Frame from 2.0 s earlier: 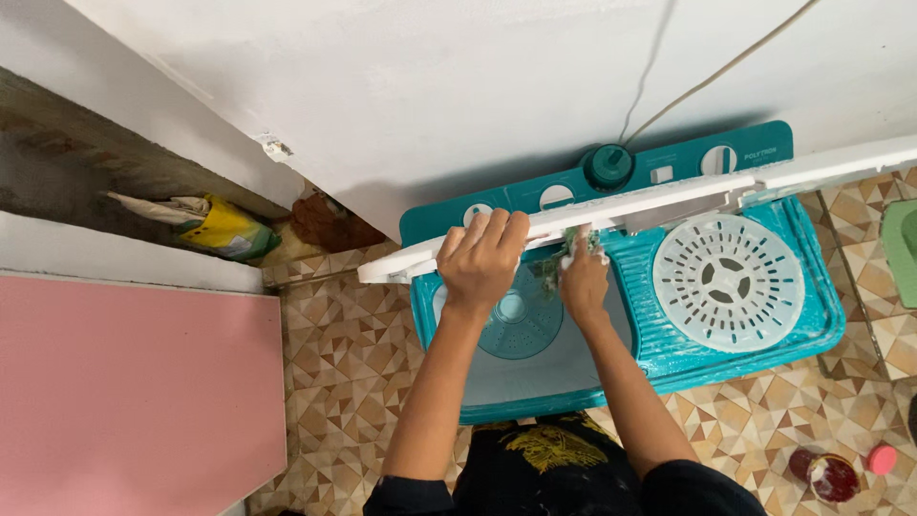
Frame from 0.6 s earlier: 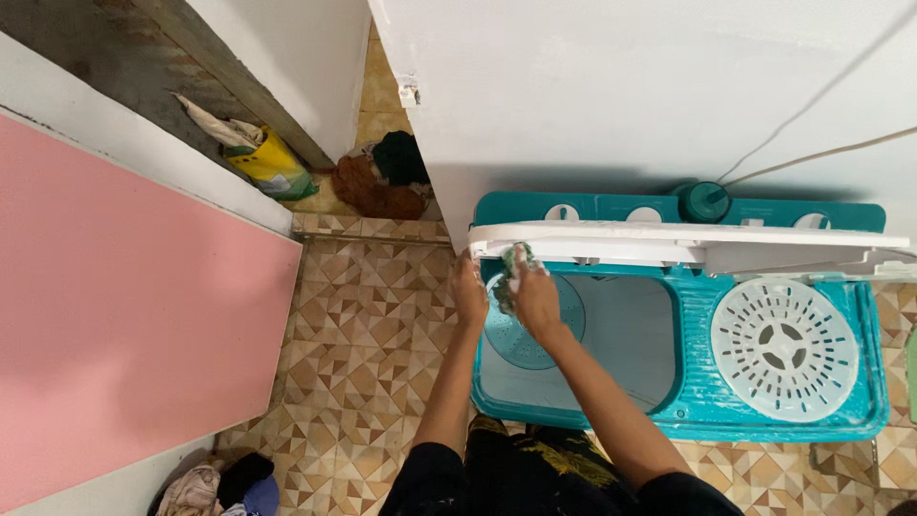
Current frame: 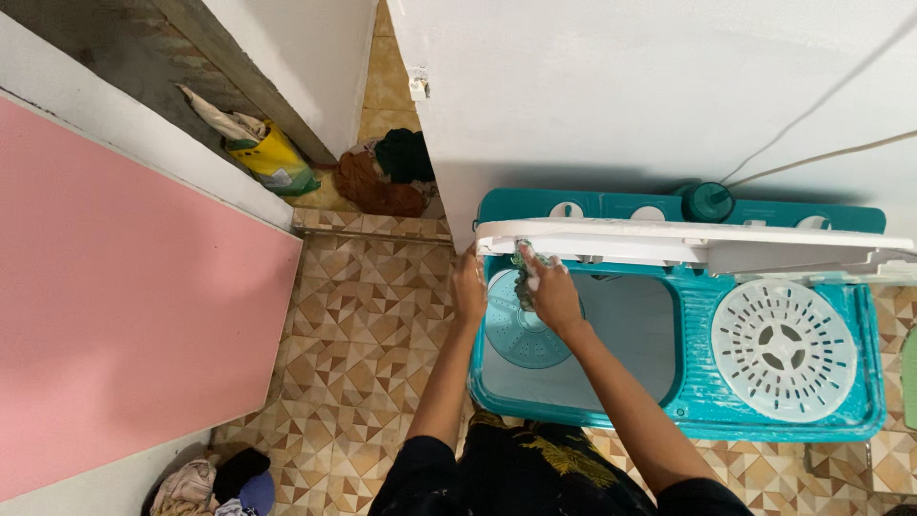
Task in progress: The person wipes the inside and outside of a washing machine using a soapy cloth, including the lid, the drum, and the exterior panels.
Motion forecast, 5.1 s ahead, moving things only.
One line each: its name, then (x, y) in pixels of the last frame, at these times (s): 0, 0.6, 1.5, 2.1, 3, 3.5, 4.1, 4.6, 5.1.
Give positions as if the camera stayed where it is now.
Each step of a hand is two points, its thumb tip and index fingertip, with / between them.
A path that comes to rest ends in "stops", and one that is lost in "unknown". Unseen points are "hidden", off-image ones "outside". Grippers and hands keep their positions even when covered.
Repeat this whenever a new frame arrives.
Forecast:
green soapy cloth: (527, 272) (501, 256) outside outside outside outside outside outside outside
large white wash tub lid: (590, 241) (603, 246) (714, 241) stops
small white spin tub lid: (810, 254) (810, 254) (810, 254) outside outside outside outside outside outside
left hand: (479, 260)/(479, 243) (497, 257)/(490, 239) (842, 306)/(864, 275) (857, 237)/(877, 220) (836, 237)/(853, 219) (841, 237)/(851, 222) (905, 256)/(869, 223) (876, 298)/(853, 291) outside
right hand: (533, 283)/(526, 244) (503, 269)/(498, 235) outside outside outside outside outside outside outside

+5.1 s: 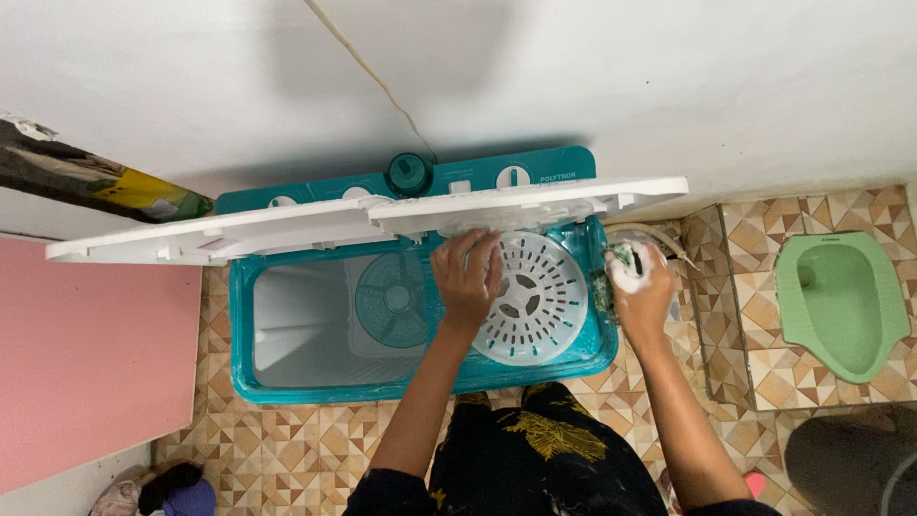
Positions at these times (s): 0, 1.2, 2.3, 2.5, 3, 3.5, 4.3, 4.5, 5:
green soapy cloth: (613, 272) (536, 338) (655, 384) (613, 364) (521, 327) (516, 321) (633, 338) (635, 339) (530, 319)
small white spin tub lid: (523, 209) (516, 194) (521, 174) (521, 174) (505, 176) (505, 197) (513, 272) (505, 283) (505, 283)
white perforated spinner cover: (521, 297) (513, 289) (671, 317) (619, 302) (510, 276) (510, 273) hidden hidden hidden
left hand: (497, 249)/(491, 241) (488, 231)/(478, 198) (488, 313)/(518, 295) (507, 301)/(517, 266) (471, 192)/(473, 156) (463, 218)/(479, 188) (494, 337)/(515, 314) (485, 342)/(521, 329) (495, 353)/(500, 314)
right hand: (611, 257)/(626, 245) (546, 348)/(527, 303) (659, 352)/(662, 345) (617, 343)/(621, 327) (501, 329)/(515, 296) (507, 317)/(511, 291) (647, 317)/(645, 317) (658, 319)/(660, 316) (537, 297)/(543, 291)

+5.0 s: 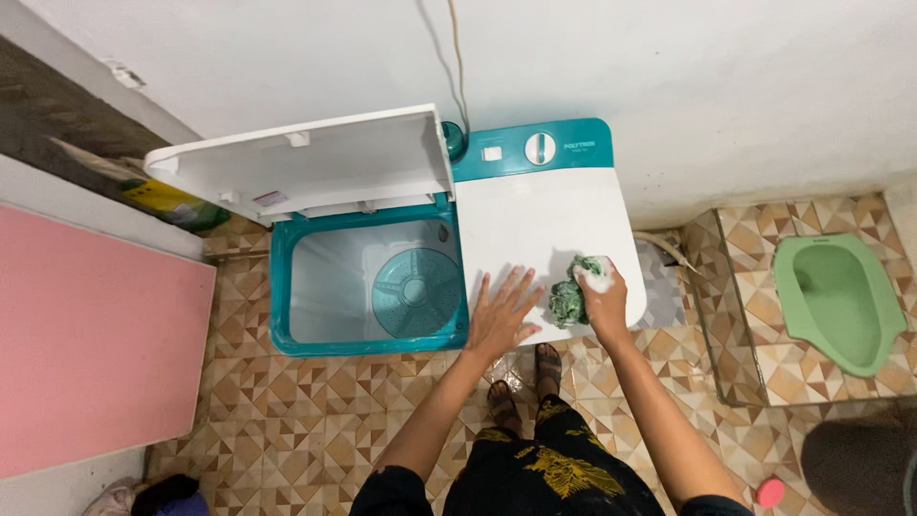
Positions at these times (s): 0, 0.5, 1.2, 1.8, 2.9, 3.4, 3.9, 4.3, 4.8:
green soapy cloth: (573, 294) (447, 181) (470, 330) (494, 349) (565, 308) (619, 286) (613, 266) (593, 305) (543, 327)
large white wash tub lid: (312, 162) (298, 186) (325, 285) (367, 284) (354, 288) stops
left hand: (537, 332)/(544, 290) (355, 161)/(305, 129) (362, 324)/(344, 328) (393, 350)/(396, 353) (542, 322)/(531, 299) (609, 305)/(597, 265) (610, 305)/(602, 274) (546, 326)/(536, 297) (518, 334)/(518, 309)
right hand: (581, 272)/(585, 266) (433, 149)/(437, 124) (468, 313)/(457, 293) (488, 342)/(483, 325) (571, 305)/(564, 278) (623, 287)/(636, 264) (610, 274)/(618, 250) (584, 321)/(598, 295) (534, 335)/(544, 324)

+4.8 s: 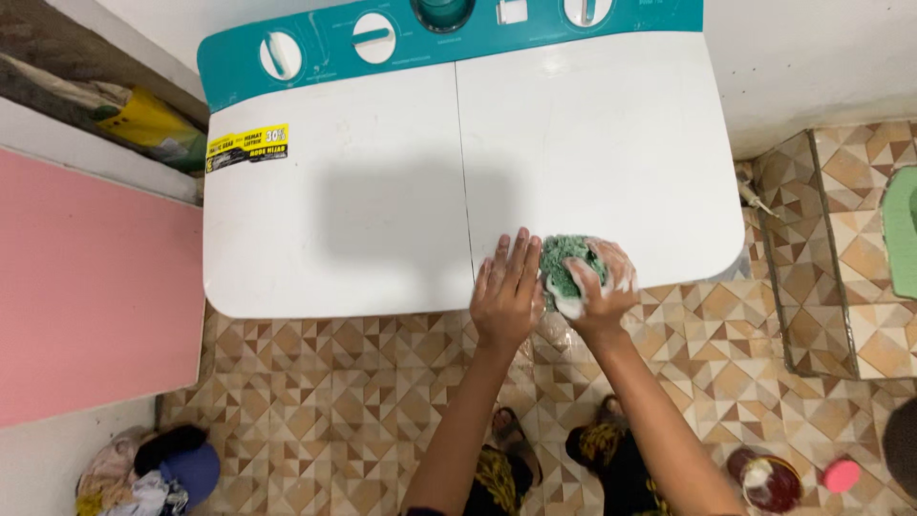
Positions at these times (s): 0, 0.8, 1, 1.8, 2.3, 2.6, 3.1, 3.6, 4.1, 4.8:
green soapy cloth: (569, 267) (662, 299) (563, 299) (503, 302) (486, 303) (625, 300) (556, 297) (577, 299) (564, 296) (558, 289)
left hand: (532, 276)/(534, 239) (532, 295)/(507, 292) (527, 296)/(506, 291) (530, 298)/(503, 298) (530, 292)/(507, 289) (522, 290)/(500, 290) (525, 294)/(501, 294) (523, 301)/(505, 297) stops
right hand: (555, 278)/(571, 262) (645, 305)/(681, 300) (538, 291)/(575, 297) (513, 299)/(506, 298) (511, 301)/(492, 298) (629, 291)/(651, 290) (561, 293)/(563, 288) (581, 302)/(566, 296) (561, 298)/(558, 297) (553, 295)/(554, 290)

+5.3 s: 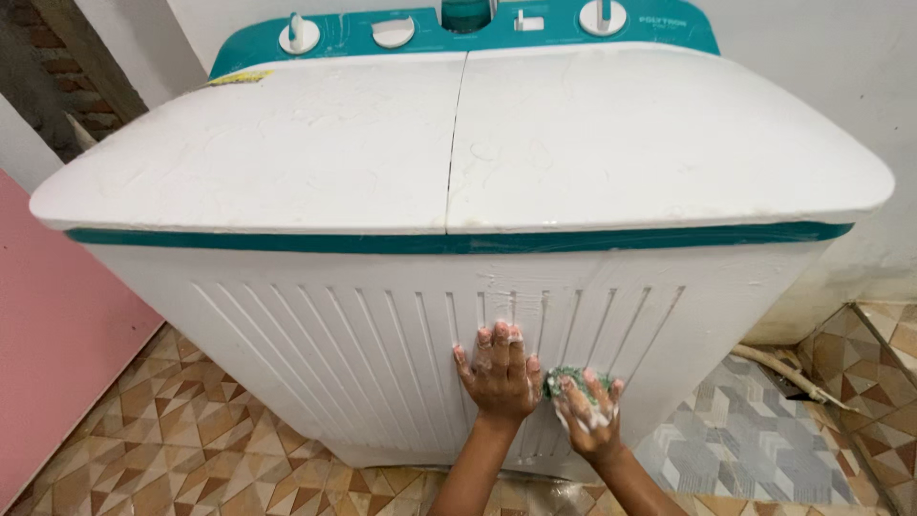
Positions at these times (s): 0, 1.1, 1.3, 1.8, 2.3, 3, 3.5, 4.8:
green soapy cloth: (573, 386) (572, 374) (575, 355) (559, 383) (544, 381) (519, 413) (497, 362) (506, 381)
left hand: (531, 361)/(512, 331) (516, 365)/(497, 341) (519, 366)/(500, 342) (522, 369)/(499, 348) (506, 373)/(492, 352) (467, 384)/(458, 366) (461, 393)/(452, 370) (490, 389)/(463, 366)
right hand: (556, 400)/(551, 399) (546, 387)/(543, 383) (544, 361)/(546, 360) (536, 401)/(539, 399) (521, 391)/(523, 391) (504, 434)/(502, 431) (478, 366)/(479, 364) (494, 391)/(486, 381)

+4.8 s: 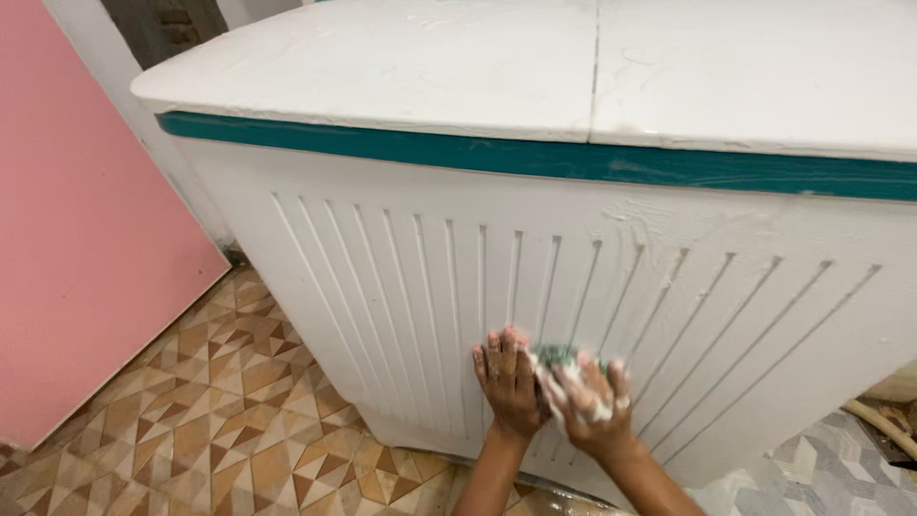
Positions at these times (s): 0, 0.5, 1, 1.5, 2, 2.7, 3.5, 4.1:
green soapy cloth: (562, 367) (695, 270) (718, 372) (721, 428) (737, 393) (754, 418) (657, 459) (639, 469)
left hand: (543, 373)/(520, 342) (584, 396)/(565, 367) (619, 419)/(605, 382) (653, 422)/(645, 384) (651, 430)/(648, 389) (654, 433)/(652, 397) (603, 432)/(610, 400) (600, 441)/(604, 410)
right hand: (547, 376)/(540, 363) (695, 285)/(691, 251) (713, 353)/(748, 339) (713, 420)/(750, 401) (751, 379)/(771, 367) (758, 400)/(814, 396) (652, 441)/(655, 437) (632, 465)/(646, 463)

